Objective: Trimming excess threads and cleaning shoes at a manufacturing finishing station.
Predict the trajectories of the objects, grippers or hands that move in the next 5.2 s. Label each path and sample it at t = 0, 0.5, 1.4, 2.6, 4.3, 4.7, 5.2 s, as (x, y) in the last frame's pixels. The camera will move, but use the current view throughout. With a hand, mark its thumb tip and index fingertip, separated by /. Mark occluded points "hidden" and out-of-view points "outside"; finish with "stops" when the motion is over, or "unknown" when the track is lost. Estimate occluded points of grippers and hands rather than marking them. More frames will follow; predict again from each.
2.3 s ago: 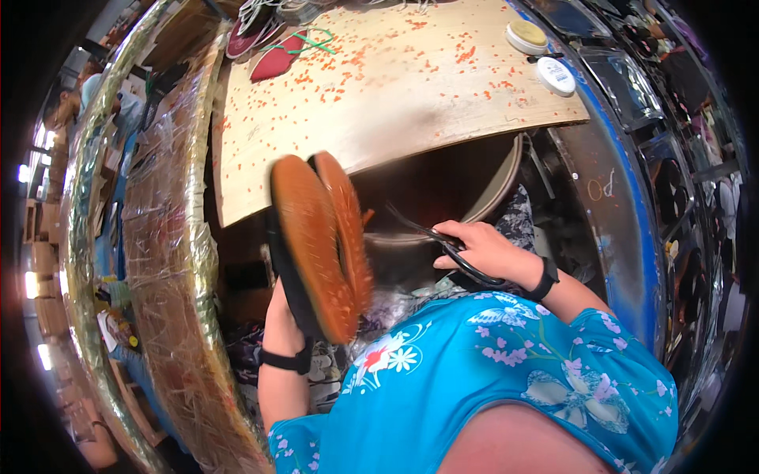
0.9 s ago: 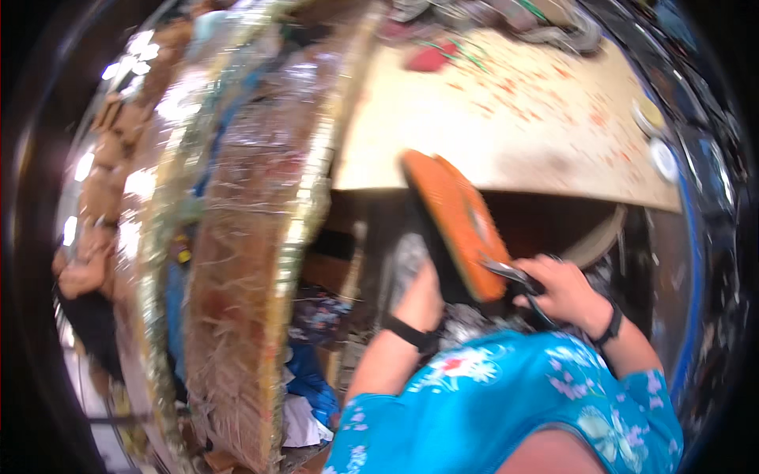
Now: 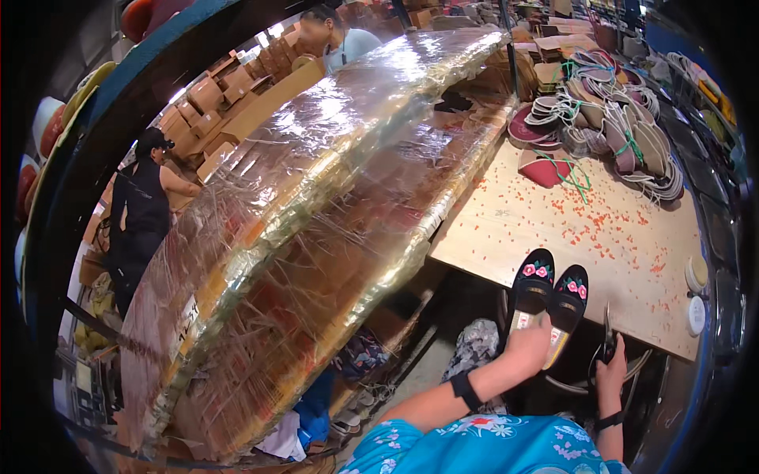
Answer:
black-handled scissors: (607, 341) (608, 343) (603, 342) (593, 354) hidden (562, 351) (519, 367)
pair of black embroidered shoes: (548, 306) (550, 309) (493, 347) (442, 109) stops
pair of black embroidered shoes: hidden hidden hidden hidden hidden (578, 310) (544, 312)
left hand: (547, 349)/(541, 324) (534, 377)/(531, 361) (484, 387)/(480, 357) (492, 139)/(494, 120) (567, 372)/(557, 360) (552, 318)/(547, 321) (522, 325)/(512, 309)
right hand: (603, 363)/(621, 334) (605, 360)/(619, 336) (598, 364)/(615, 338) (585, 374)/(602, 346) unknown

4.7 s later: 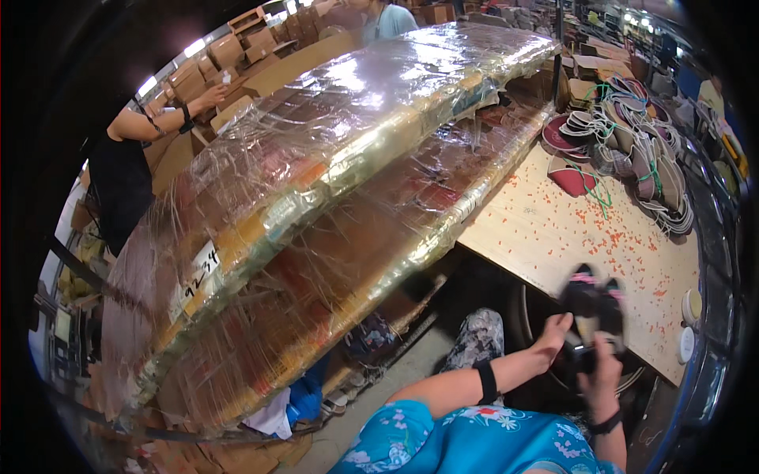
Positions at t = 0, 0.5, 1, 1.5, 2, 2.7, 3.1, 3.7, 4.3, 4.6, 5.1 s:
black-handled scissors: (578, 350) (535, 361) (580, 362) (584, 357) (577, 361) (582, 380) (571, 370) (569, 370) (590, 371) (602, 386) (678, 432)
pair of black embroidered shoes: (593, 314) (562, 311) (557, 314) (486, 310) (492, 340) (500, 307) (501, 294) (512, 302) (422, 226) hidden hidden
left hand: (566, 318)/(557, 322) (539, 321)/(531, 303) (561, 332)/(548, 327) (515, 328)/(520, 319) (519, 345)/(524, 349) (535, 321)/(539, 331) (543, 297)/(553, 297) (543, 294)/(552, 297) (463, 223)/(460, 225) (510, 161)/(507, 163) (565, 348)/(569, 343)
right hand: (587, 365)/(601, 333) (539, 377)/(549, 346) (560, 380)/(584, 351) (574, 367)/(583, 346) (568, 369)/(577, 356) (569, 394)/(581, 374) (565, 389)/(578, 368) (563, 389)/(574, 369) (583, 380)/(587, 367) (595, 388)/(597, 383) (676, 428)/(681, 429)

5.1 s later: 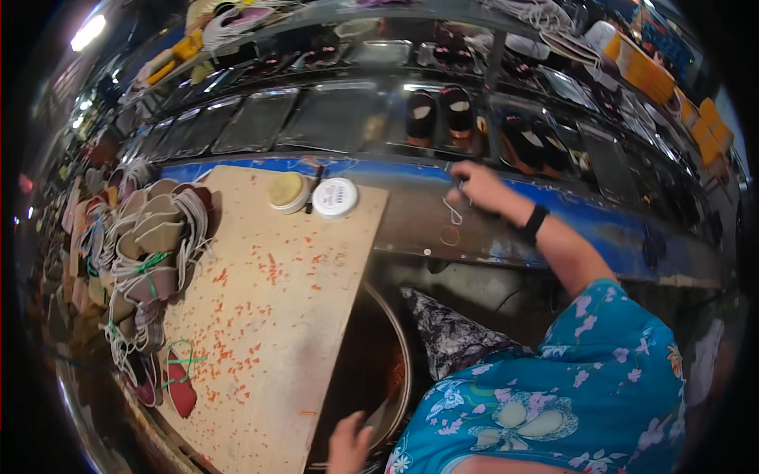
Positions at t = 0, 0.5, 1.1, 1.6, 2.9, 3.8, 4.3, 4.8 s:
black-handled scissors: (459, 184) (437, 110) (421, 101) (388, 456) (384, 387) (393, 421) (402, 424) (388, 442)
pair of black embroidered shoes: (440, 118) (448, 114) (423, 113) outside outside outside outside outside
left hand: (365, 428)/(357, 415) (389, 425)/(380, 422) (396, 408)/(385, 410) outside/(332, 443) outside outside/(372, 473) (327, 465)/(333, 454) outside
right hand: (454, 194)/(454, 176) (455, 126)/(442, 99) (418, 100)/(421, 74) (407, 455)/outside (380, 407)/(370, 400) (403, 440)/(382, 426) (418, 434)/(389, 420) (411, 443)/(385, 437)

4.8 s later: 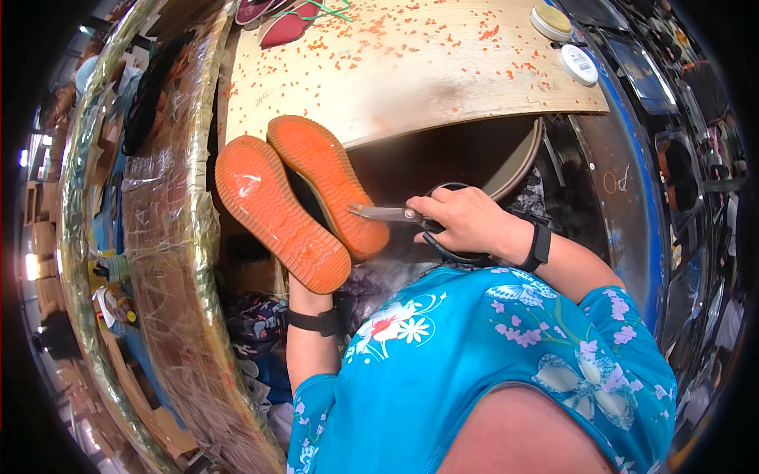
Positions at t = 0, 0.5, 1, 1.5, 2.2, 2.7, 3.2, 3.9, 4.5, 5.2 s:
black-handled scissors: (413, 214) (407, 223) (460, 184) (449, 160) (632, 141) (655, 113) (701, 106) (341, 242) (475, 174) (434, 168)
pair of black embroidered shoes: (301, 204) (323, 194) (318, 189) (144, 251) hidden hidden hidden (126, 189) stops
pair of black embroidered shoes: hidden hidden hidden hidden (677, 140) (677, 140) (685, 120) (364, 145) (366, 143) (341, 210)
left hand: (300, 196)/(317, 172) (313, 189)/(332, 175) (295, 202)/(298, 203) (135, 280)/(141, 257) (341, 119)/(347, 113) (460, 216)/(461, 198) (388, 212)/(389, 195) (333, 184)/(313, 171) (357, 164)/(348, 172) (335, 220)/(346, 208)
right hand: (424, 240)/(417, 208) (425, 248)/(410, 210) (461, 214)/(456, 185) (450, 182)/(447, 159) (626, 138)/(633, 127) (659, 129)/(671, 107) (689, 113)/(707, 107) (377, 240)/(341, 210) (473, 172)/(458, 165) (427, 195)/(431, 159)

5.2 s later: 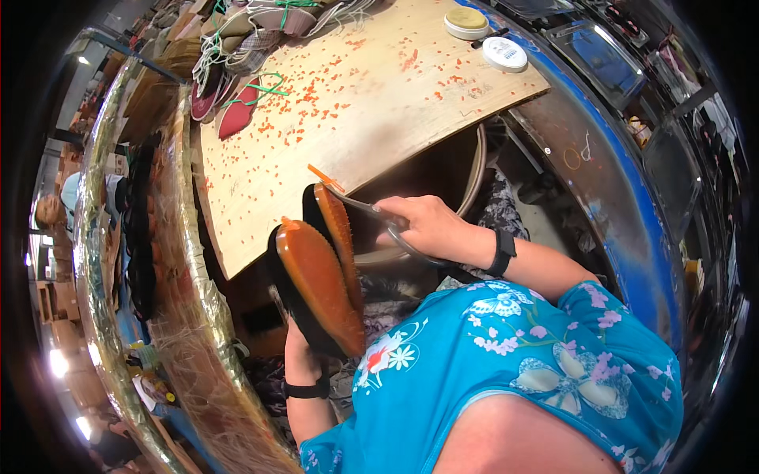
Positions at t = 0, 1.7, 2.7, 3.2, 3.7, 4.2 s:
black-handled scissors: (382, 217) (406, 254) (443, 217) (426, 178) (429, 178) (441, 190)
pair of black embroidered shoes: (320, 273) (295, 255) (318, 222) (321, 231) (212, 347) (140, 146)
left hand: (316, 283)/(325, 270) (284, 256)/(300, 228) (324, 244)/(308, 234) (361, 302)/(343, 280) (195, 362)/(200, 339) (154, 139)/(145, 148)
right hand: (381, 243)/(378, 209) (414, 277)/(401, 252) (442, 236)/(441, 211) (436, 185)/(426, 167) (436, 191)/(430, 155) (452, 203)/(442, 172)

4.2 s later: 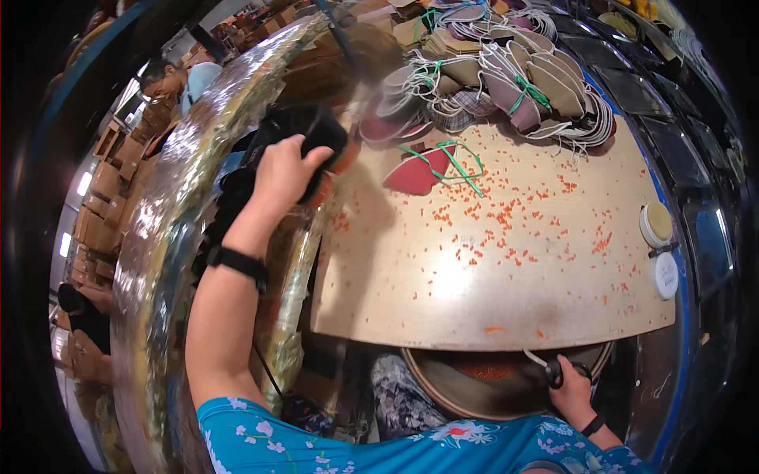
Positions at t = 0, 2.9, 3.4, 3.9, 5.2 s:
black-handled scissors: (550, 370) (552, 436) (554, 427) (559, 427) hidden
right hand: (550, 384)/(561, 357) (543, 442)/(567, 416) (545, 435)/(571, 408) (549, 434)/(576, 407) unknown

